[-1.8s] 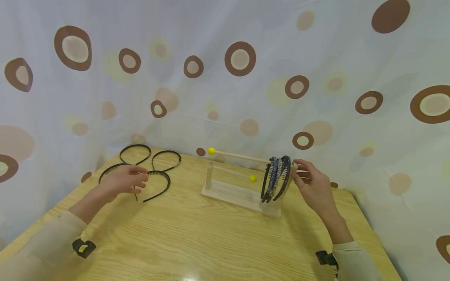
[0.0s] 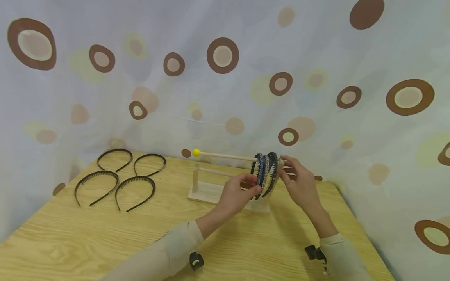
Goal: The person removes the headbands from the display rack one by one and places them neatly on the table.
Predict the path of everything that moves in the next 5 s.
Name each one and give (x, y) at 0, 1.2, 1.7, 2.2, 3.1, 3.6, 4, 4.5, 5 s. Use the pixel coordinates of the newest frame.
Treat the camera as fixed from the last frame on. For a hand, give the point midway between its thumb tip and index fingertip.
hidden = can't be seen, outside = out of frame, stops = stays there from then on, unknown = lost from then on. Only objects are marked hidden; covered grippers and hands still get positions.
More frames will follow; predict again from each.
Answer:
blue beaded headband: (259, 174) (240, 139) (226, 128) (198, 117) (184, 162) (181, 167) stops
left hand: (264, 182) (239, 151) (222, 138) (192, 125) (178, 155) (174, 161) (173, 161) (170, 161) (196, 131)
right hand: (282, 163) (283, 164) (290, 163) (294, 163) stops

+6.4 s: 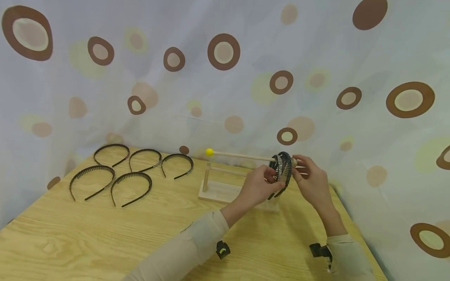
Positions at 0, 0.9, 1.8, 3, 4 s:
silver beaded headband: (277, 173) (272, 170) (259, 143) (209, 125) (172, 180)
left hand: (283, 178) (278, 172) (261, 145) (203, 125) (167, 166)

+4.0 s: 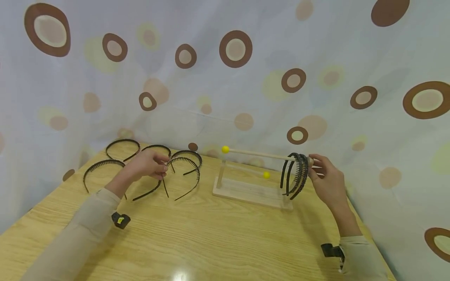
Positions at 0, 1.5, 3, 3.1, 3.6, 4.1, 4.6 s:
silver beaded headband: (181, 176) (177, 188) stops
dark beaded toothed headband: (294, 174) (294, 174) (296, 175) (296, 174) (294, 172) (296, 155) (288, 140)
left hand: (176, 163) (212, 172) (299, 190) (299, 190) (298, 186) (290, 168) (276, 149)

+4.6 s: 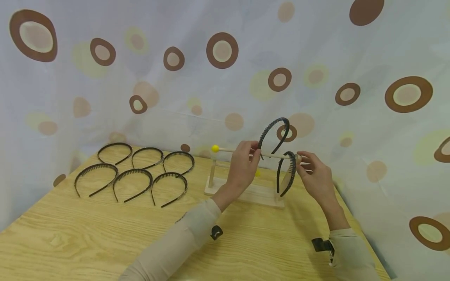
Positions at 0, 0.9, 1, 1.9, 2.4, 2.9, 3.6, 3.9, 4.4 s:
dark beaded toothed headband: (274, 137) (245, 121) (236, 118) (212, 155) (209, 165) (209, 168) stops
left hand: (264, 147) (237, 129) (229, 126) (204, 152) (200, 162) (200, 162) (204, 163) (231, 165) (281, 181)
right hand: (299, 157) (312, 159) (316, 159) (332, 160) (331, 160) (331, 160) (331, 160) (331, 160) (328, 160)

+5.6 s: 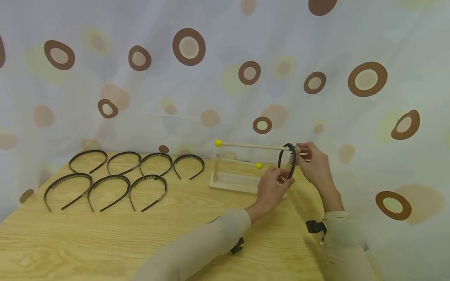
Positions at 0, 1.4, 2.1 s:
black toothed headband: (287, 162) (286, 131) (256, 118)
left hand: (295, 175) (287, 146) (255, 130)

